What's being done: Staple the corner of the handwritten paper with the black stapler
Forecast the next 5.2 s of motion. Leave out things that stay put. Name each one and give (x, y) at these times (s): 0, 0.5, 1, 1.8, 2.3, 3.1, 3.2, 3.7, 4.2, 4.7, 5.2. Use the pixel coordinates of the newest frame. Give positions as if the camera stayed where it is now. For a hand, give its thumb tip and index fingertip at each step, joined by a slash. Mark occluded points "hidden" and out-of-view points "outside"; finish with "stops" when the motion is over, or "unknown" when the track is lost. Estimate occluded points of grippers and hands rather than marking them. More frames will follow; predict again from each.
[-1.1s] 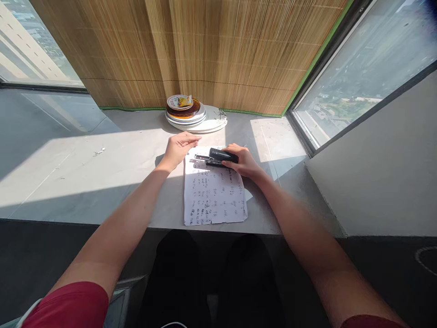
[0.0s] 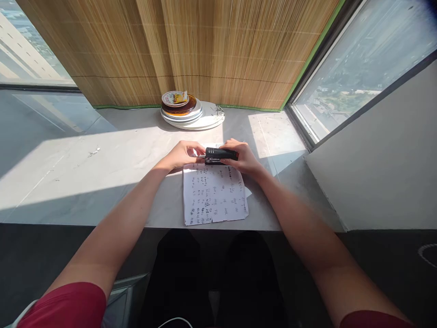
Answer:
black stapler: (221, 156) (223, 154) (224, 153) (228, 148) (227, 149) (227, 149) (227, 149) (228, 149) (226, 151) (229, 149) (223, 157)
left hand: (206, 162)/(206, 156) (208, 160)/(206, 156) (207, 159)/(206, 153) (205, 152)/(206, 149) (205, 153)/(205, 149) (206, 154)/(208, 150) (206, 155)/(207, 152) (206, 156)/(207, 155) (206, 156)/(207, 152) (204, 154)/(204, 153) (211, 161)/(209, 153)
right hand: (219, 160)/(217, 157) (220, 158)/(218, 155) (221, 157)/(219, 154) (226, 153)/(224, 148) (225, 153)/(223, 148) (226, 153)/(224, 148) (225, 153)/(224, 149) (226, 153)/(224, 149) (225, 156)/(223, 152) (228, 154)/(226, 149) (222, 162)/(218, 157)

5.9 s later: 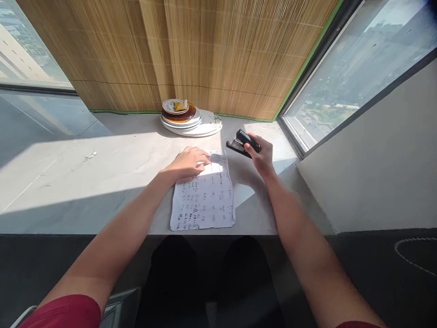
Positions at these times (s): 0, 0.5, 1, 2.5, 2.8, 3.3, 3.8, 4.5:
black stapler: (244, 143) (236, 156) (236, 159) (225, 162) (224, 163) (221, 164) (237, 158) (203, 174)
handwritten paper sheets: (203, 190) (199, 194) (199, 195) (211, 197) stops
left hand: (203, 168)/(209, 169) (213, 176)/(222, 171) (216, 175)/(223, 171) (217, 182)/(229, 174) (217, 182)/(230, 174) (217, 182)/(229, 175) (216, 183)/(226, 173) (175, 143)/(180, 147)
right hand: (245, 145)/(244, 137) (236, 157)/(231, 152) (236, 159)/(231, 154) (224, 162)/(213, 158) (223, 163)/(212, 159) (224, 164)/(212, 164) (234, 161)/(229, 153) (202, 179)/(202, 178)

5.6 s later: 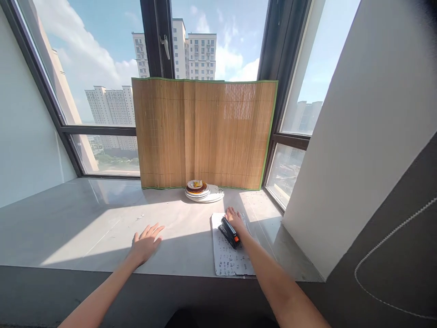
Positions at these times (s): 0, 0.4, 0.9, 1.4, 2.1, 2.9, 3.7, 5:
black stapler: (229, 233) (229, 233) (229, 233) (229, 233) (225, 233) (217, 228) (225, 238) (228, 242)
handwritten paper sheets: (232, 246) (191, 249) (218, 245) stops
left hand: (159, 236)/(164, 227) (158, 236)/(164, 228) (180, 240)/(188, 230) (209, 248)/(210, 234) (212, 248)/(207, 233) (179, 229)/(187, 226) (171, 235)/(182, 234) (195, 232)/(198, 243)
right hand: (225, 215)/(224, 209) (187, 218)/(188, 208) (216, 217)/(216, 208) (224, 214)/(220, 213) (232, 242)/(230, 229) (215, 235)/(213, 230) (220, 241)/(222, 235) (248, 223)/(246, 216)

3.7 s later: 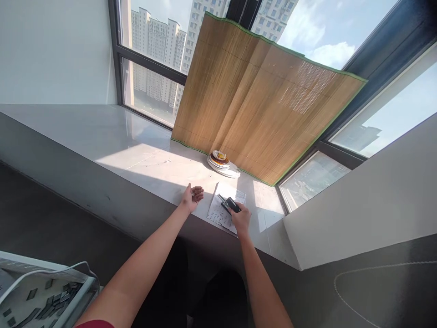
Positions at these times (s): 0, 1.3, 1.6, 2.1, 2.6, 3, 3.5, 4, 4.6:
left hand: (191, 184)/(201, 187) (215, 189)/(212, 199) (216, 190)/(212, 200) (212, 180)/(211, 182) (211, 180)/(212, 183) (209, 191)/(210, 193) (216, 198)/(219, 200) (214, 201)/(217, 202) (216, 203)/(218, 205)
right hand: (229, 206)/(231, 203) (254, 205)/(254, 199) (250, 197)/(250, 193) (251, 206)/(248, 205) (251, 206)/(248, 205) (250, 206)/(247, 205) (234, 215)/(233, 205) stops

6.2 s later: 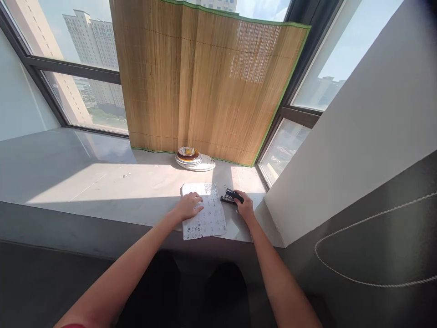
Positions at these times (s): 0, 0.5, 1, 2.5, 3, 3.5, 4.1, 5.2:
left hand: (203, 208)/(203, 203) (211, 207)/(218, 198) (217, 205)/(226, 197) stops
right hand: (237, 199)/(234, 192) (232, 192)/(228, 186) (229, 192)/(224, 185) (229, 191)/(220, 185) (228, 191)/(221, 185) (229, 193)/(219, 186) (229, 191)/(220, 183) (230, 197)/(217, 188)

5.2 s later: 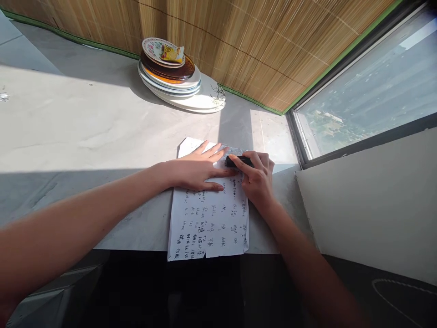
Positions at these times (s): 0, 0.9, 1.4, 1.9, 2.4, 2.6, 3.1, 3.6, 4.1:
black stapler: (240, 162) (252, 154) (251, 153) (252, 152) (251, 153) (268, 151) (216, 166) (242, 183) (242, 183)
handwritten paper sheets: (210, 200) (212, 199) (216, 200) (216, 200) (216, 200) (216, 200) (216, 200) (242, 197) (155, 195)
left hand: (222, 191)/(238, 175) (216, 172)/(220, 164) (217, 170)/(220, 164) (216, 170)/(225, 154) (216, 171)/(219, 161) (221, 158)/(222, 150) (179, 99)/(184, 120) (181, 100)/(185, 122) (78, 94)/(91, 114)
right hand: (245, 171)/(227, 155) (263, 159)/(256, 142) (263, 157)/(258, 140) (263, 157)/(257, 140) (254, 158)/(256, 149) (272, 155)/(277, 154) (214, 180)/(217, 174) (253, 151)/(250, 144) (158, 135)/(167, 120)

